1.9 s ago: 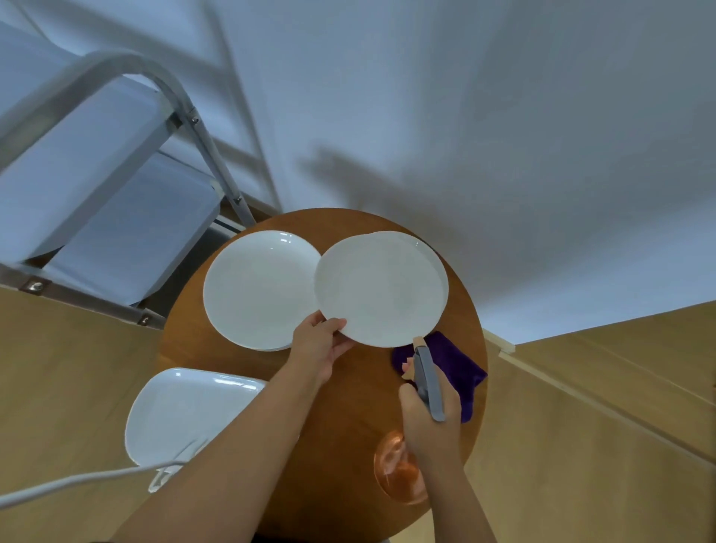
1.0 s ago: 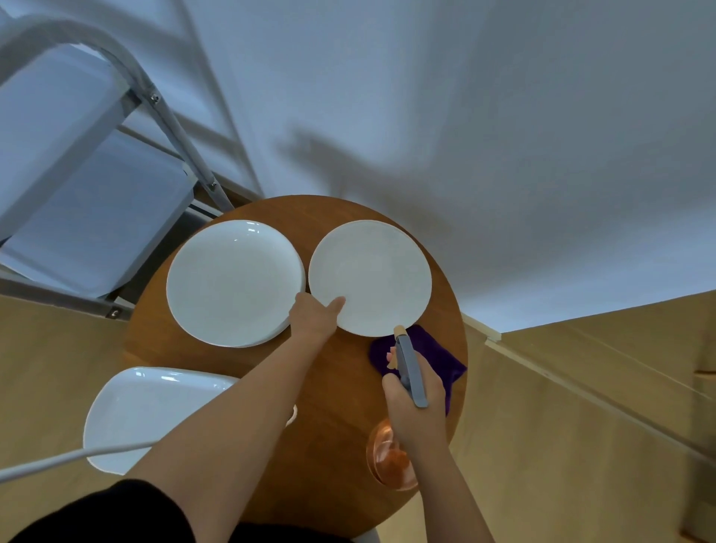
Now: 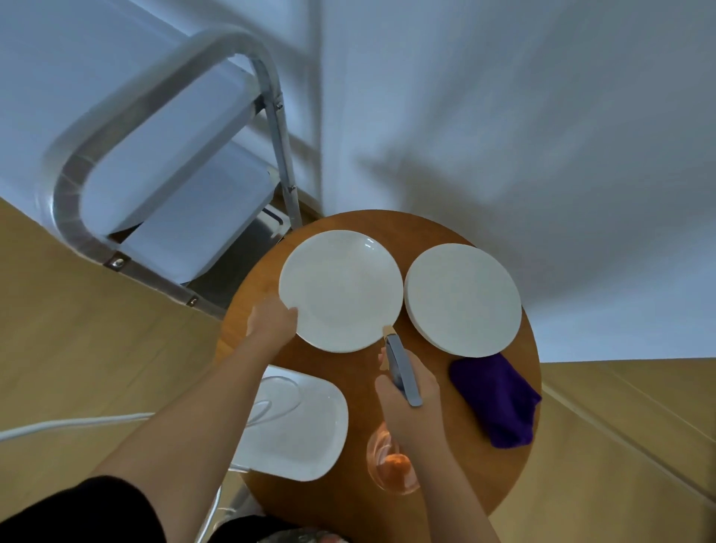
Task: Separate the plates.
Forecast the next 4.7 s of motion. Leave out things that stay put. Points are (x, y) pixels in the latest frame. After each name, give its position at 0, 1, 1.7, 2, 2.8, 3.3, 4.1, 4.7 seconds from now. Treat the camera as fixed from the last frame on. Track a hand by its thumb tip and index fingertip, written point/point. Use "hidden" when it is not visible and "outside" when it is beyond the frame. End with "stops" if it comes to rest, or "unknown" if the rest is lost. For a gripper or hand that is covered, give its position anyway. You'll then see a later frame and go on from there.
round white plate: (340, 290) (347, 285) (370, 282) (401, 290) (469, 299) (470, 300) (479, 301) (479, 301)
round white plate: hidden hidden (316, 285) (316, 285) (316, 285) (316, 285) (316, 285) (336, 288)
orange spray bottle: (398, 418) (378, 406) (424, 447) (461, 455) (528, 433) (520, 429) (429, 427) (380, 420)
left hand: (295, 301)/(291, 304) (300, 310)/(297, 287) (326, 308)/(319, 283) (354, 312)/(349, 285) (433, 315)/(417, 299) (427, 308)/(414, 297) (297, 305)/(280, 305) (290, 301)/(282, 284)
right hand: (378, 371)/(379, 370) (370, 352)/(367, 358) (412, 390)/(418, 393) (453, 391)/(458, 400) (515, 386)/(520, 377) (504, 378)/(515, 368) (406, 383)/(405, 373) (370, 373)/(371, 376)

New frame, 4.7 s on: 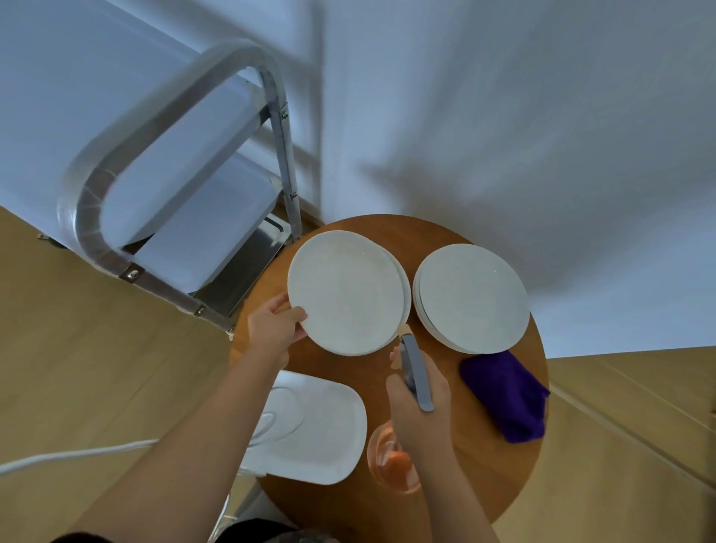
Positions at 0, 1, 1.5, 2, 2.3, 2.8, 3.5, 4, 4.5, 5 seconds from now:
round white plate: (346, 292) (375, 279) (450, 305) (478, 297) (473, 297) (480, 296) stops
round white plate: hidden (348, 294) (348, 294) (348, 294) (348, 294) (348, 294) (348, 294) (353, 292) (362, 294) (378, 291)
orange spray bottle: (405, 419) (440, 455) (501, 467) (555, 457) (558, 445) (526, 437) (432, 417) (402, 410) (402, 420) (437, 460)
left hand: (304, 306)/(295, 291) (329, 314)/(315, 293) (414, 323)/(399, 305) (448, 315)/(434, 301) (432, 309)/(422, 301) (379, 301)/(357, 287) (312, 312)/(294, 313) (306, 292)/(303, 290) (307, 300)/(310, 293) (322, 298)/(321, 290)
right hand: (391, 373)/(394, 376) (426, 401)/(431, 402) (476, 410)/(488, 406) (523, 408)/(545, 400) (524, 399)/(551, 393) (490, 392)/(509, 382) (407, 379)/(410, 380) (385, 367)/(386, 368) (386, 364)/(386, 369) (414, 403)/(416, 410)

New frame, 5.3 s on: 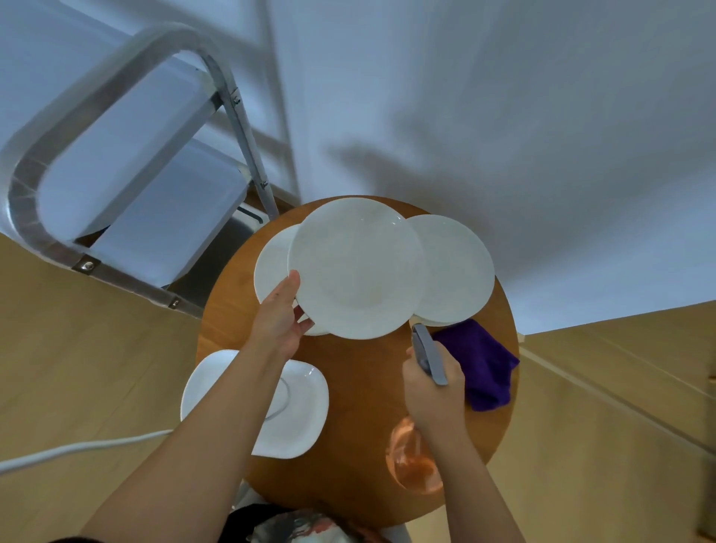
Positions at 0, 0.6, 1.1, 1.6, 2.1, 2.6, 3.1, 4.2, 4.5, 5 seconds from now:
round white plate: (358, 268) (441, 267) (446, 265) (442, 263) (442, 263) (442, 263) (442, 263) (442, 263) hidden hidden
round white plate: (273, 272) (273, 272) (273, 272) (273, 272) (273, 272) (310, 272) (314, 252) (388, 260) (423, 268) (438, 266)
orange spray bottle: (423, 411) (493, 397) (501, 394) (465, 380) (394, 368) (360, 373) (348, 361) (423, 383) (452, 391) (475, 389)
left hand: (302, 273)/(297, 269) (390, 262)/(387, 261) (387, 257)/(383, 266) (325, 283)/(314, 281) (272, 294)/(253, 297) (258, 276)/(246, 267) (266, 279)/(264, 268) (337, 275)/(338, 264) (380, 278)/(375, 268) (391, 268)/(389, 274)
right hand: (409, 356)/(411, 364) (472, 350)/(487, 338) (478, 349)/(497, 340) (441, 339)/(455, 331) (373, 332)/(369, 313) (345, 335)/(343, 326) (335, 320)/(332, 316) (415, 332)/(417, 337) (439, 344)/(448, 341) (457, 343)/(470, 337)

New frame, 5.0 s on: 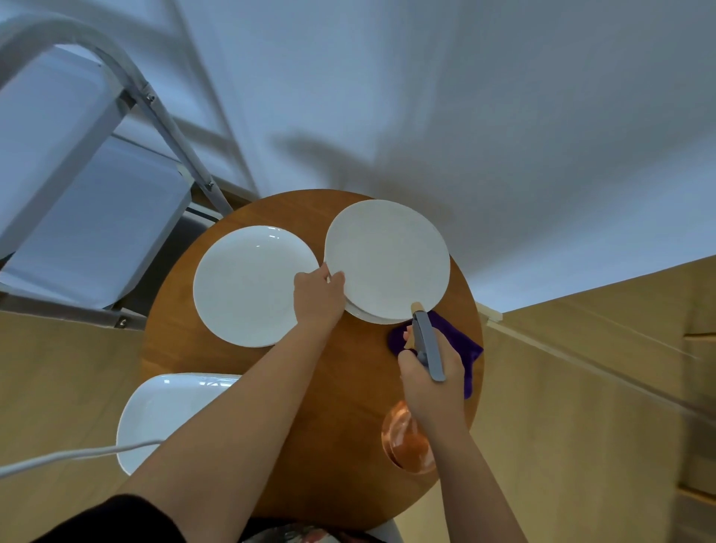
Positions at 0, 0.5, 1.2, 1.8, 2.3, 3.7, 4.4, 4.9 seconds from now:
round white plate: (255, 286) (255, 286) (255, 286) (246, 274) (223, 265) (390, 253) stops
round white plate: hidden hidden hidden hidden (249, 314) (249, 314) (249, 314) (253, 285)
orange spray bottle: (418, 395) (400, 395) (313, 398) (278, 399) (260, 406) (435, 396) (392, 392) (333, 398)
left hand: (336, 267)/(337, 273) (291, 275)/(268, 265) (221, 302)/(206, 305) (204, 277)/(208, 263) (171, 286)/(174, 266) (329, 248)/(337, 246) (232, 300)/(199, 294) (216, 299)/(216, 304)
right hand: (402, 345)/(409, 340) (378, 347)/(381, 342) (291, 358)/(284, 356) (263, 355)/(257, 354) (246, 362)/(233, 364) (415, 351)/(425, 334) (369, 353)/(373, 340) (317, 358)/(312, 352)

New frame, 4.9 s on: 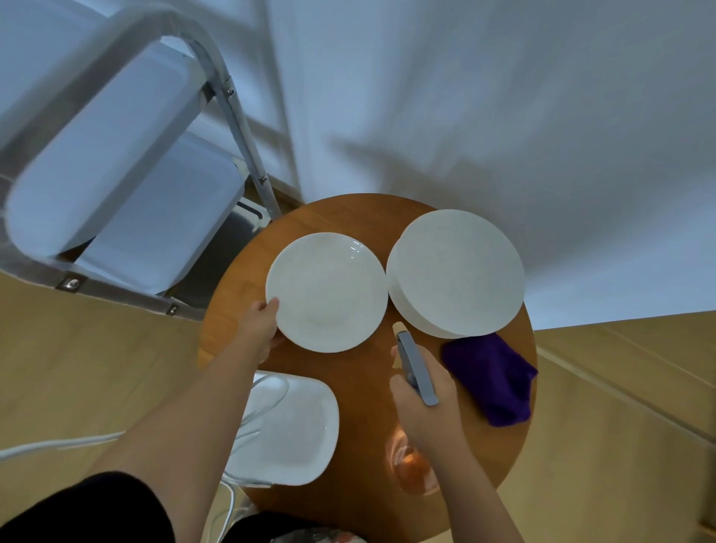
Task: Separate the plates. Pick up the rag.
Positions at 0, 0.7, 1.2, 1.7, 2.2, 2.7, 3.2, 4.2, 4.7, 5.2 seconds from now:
round white plate: (327, 291) (281, 265) (275, 261) (357, 266) (463, 273) stops
orange spray bottle: (415, 416) (328, 415) (361, 447) (401, 437) (454, 430) (475, 424) (422, 375) (286, 277) stops
purple rag: (492, 377) (492, 377) (492, 377) (492, 377) (492, 377) (492, 377) (492, 377) (492, 377) (492, 377) (488, 359)
left hand: (277, 299)/(274, 302) (236, 274)/(240, 276) (224, 269)/(229, 272) (293, 263)/(300, 268) (403, 253)/(402, 257) (405, 251)/(390, 260) (327, 264)/(325, 265) (181, 323)/(186, 329) (204, 304)/(210, 309) (236, 335)/(245, 341)
right hand: (393, 372)/(396, 367) (301, 365)/(296, 365) (347, 382)/(337, 396) (399, 386)/(404, 377) (448, 386)/(457, 368) (465, 380)/(471, 359) (412, 337)/(417, 349) (271, 269)/(283, 268) (409, 375)/(410, 367) (466, 402)/(498, 370)

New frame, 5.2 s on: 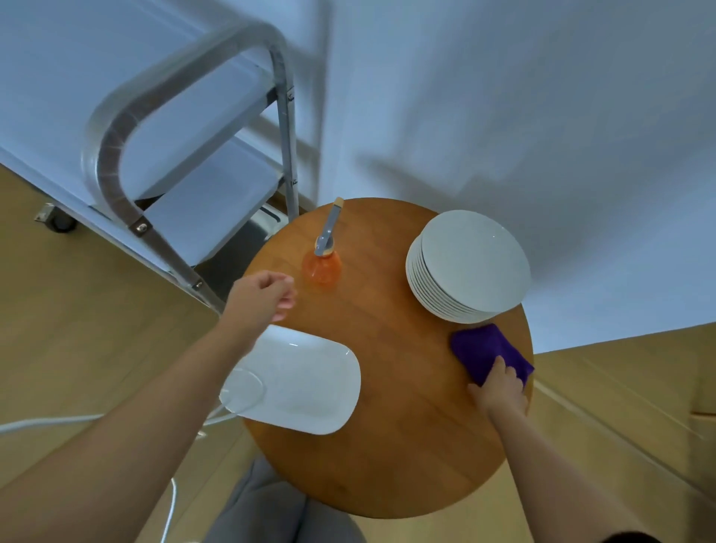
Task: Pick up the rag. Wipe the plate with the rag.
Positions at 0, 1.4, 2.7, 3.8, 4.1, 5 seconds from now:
purple rag: (490, 354) outside (323, 448) (373, 383) (424, 327) (484, 295)
rectangular white plate: (291, 380) (291, 380) (292, 369) (320, 345) (393, 359) (391, 273)
left hand: (288, 280)/(296, 285) outside (238, 369)/(225, 365) (241, 291)/(263, 307) (243, 278)/(305, 297) (22, 90)/(254, 172)
right hand: (472, 384)/(502, 357) outside (328, 441)/(319, 424) (383, 369)/(380, 359) (361, 348)/(408, 284) (329, 361)/(443, 179)

